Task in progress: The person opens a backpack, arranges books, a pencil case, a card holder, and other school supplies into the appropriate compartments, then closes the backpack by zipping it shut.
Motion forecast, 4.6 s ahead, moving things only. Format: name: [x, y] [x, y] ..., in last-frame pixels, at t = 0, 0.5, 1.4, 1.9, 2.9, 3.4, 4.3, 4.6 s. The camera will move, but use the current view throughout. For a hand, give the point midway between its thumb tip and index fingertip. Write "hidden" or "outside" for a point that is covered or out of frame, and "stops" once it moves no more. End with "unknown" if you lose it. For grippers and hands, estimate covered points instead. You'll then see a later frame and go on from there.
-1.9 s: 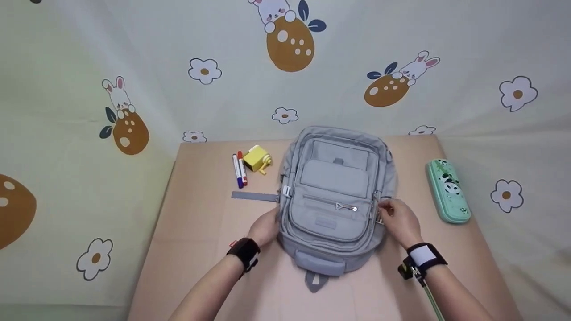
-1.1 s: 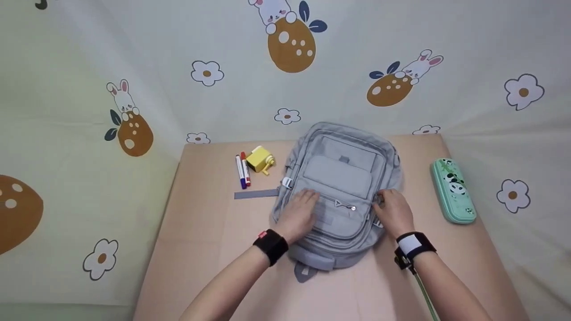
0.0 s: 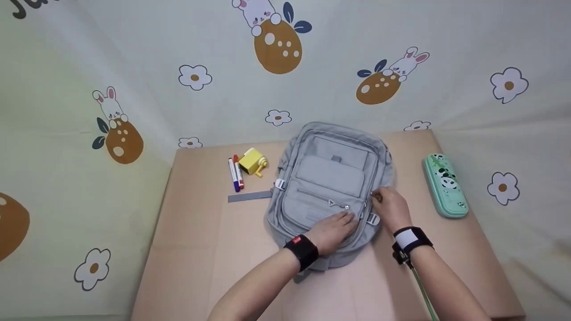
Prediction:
left hand: [347, 229] [344, 227] [331, 228] [329, 228] [329, 229] [309, 228] stops
right hand: [371, 199] [372, 205] [366, 221] [368, 224] [354, 245] [354, 245] [327, 248] [318, 244]

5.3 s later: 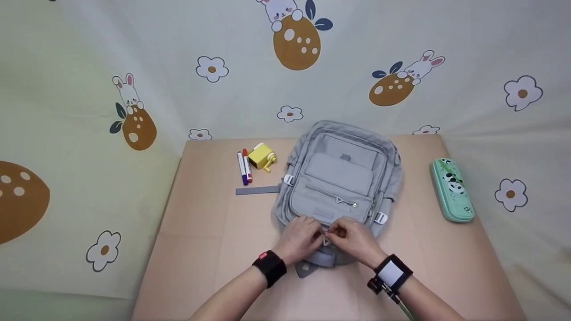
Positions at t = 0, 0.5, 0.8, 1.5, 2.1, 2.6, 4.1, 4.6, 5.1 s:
left hand: [318, 236] [314, 237] [303, 232] [287, 223] [286, 224] [276, 208] [276, 197] [279, 178] [285, 164]
right hand: [325, 237] [332, 239] [332, 238] [331, 239] [319, 234] [321, 239] [308, 232] stops

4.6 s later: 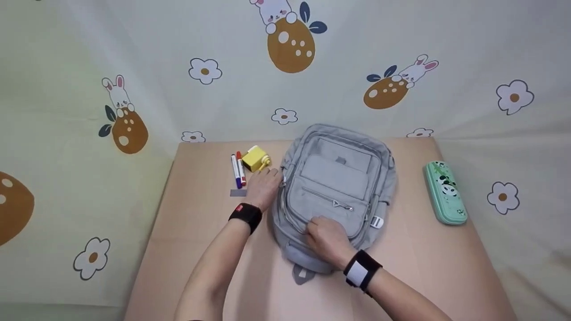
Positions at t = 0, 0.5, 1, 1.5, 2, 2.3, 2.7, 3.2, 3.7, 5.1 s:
left hand: [274, 181] [279, 167] [282, 170] [297, 212] [299, 203] [300, 188] [302, 170] [305, 162] [304, 160] [304, 166]
right hand: [303, 238] [303, 238] [303, 237] [307, 231] [328, 224] [354, 214] [362, 190] [366, 182] [392, 193] [441, 210]

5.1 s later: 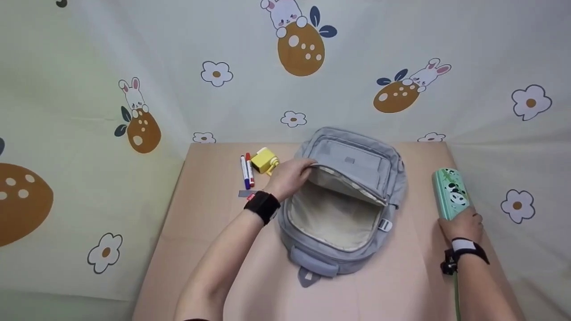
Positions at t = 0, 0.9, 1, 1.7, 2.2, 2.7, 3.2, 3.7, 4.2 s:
mint green panda pencil case: [451, 195] [419, 171] [408, 174] [341, 219] [340, 203] [344, 198] [345, 200] [349, 204] [349, 204]
right hand: [452, 216] [423, 193] [417, 198] [355, 233] [350, 215] [344, 206] [345, 205] [350, 200] [354, 184]

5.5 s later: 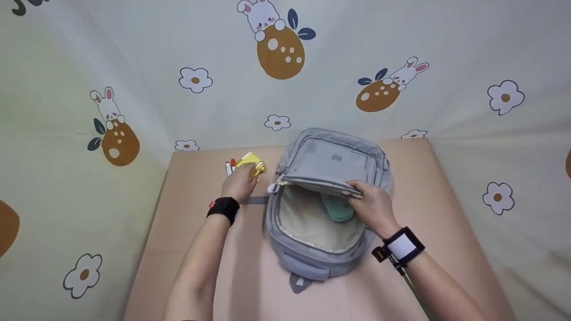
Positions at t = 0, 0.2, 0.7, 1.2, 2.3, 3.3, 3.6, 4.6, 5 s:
yellow crank pencil sharpener: [251, 164] [253, 164] [253, 162] [256, 167] [295, 199] [309, 198] [309, 200] hidden hidden
left hand: [254, 174] [245, 170] [243, 168] [247, 174] [283, 202] [291, 196] [277, 187] [292, 223] [289, 229]
right hand: [343, 193] [344, 194] [344, 194] [345, 195] [346, 189] [346, 191] [343, 197] [329, 237] [326, 249]

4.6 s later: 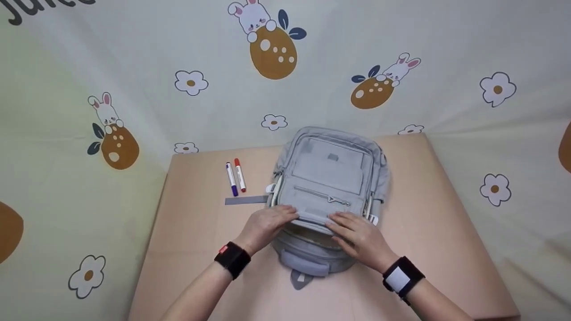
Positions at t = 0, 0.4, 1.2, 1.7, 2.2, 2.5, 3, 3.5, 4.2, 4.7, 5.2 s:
left hand: [290, 221] [288, 227] [298, 233] [330, 213] [328, 212] [325, 208] [278, 173] [277, 177] [274, 180] [273, 181] [271, 184]
right hand: [326, 233] [324, 245] [325, 250] [326, 249] [335, 213] [333, 209] [331, 210] [332, 210] [297, 202] [283, 203] unknown

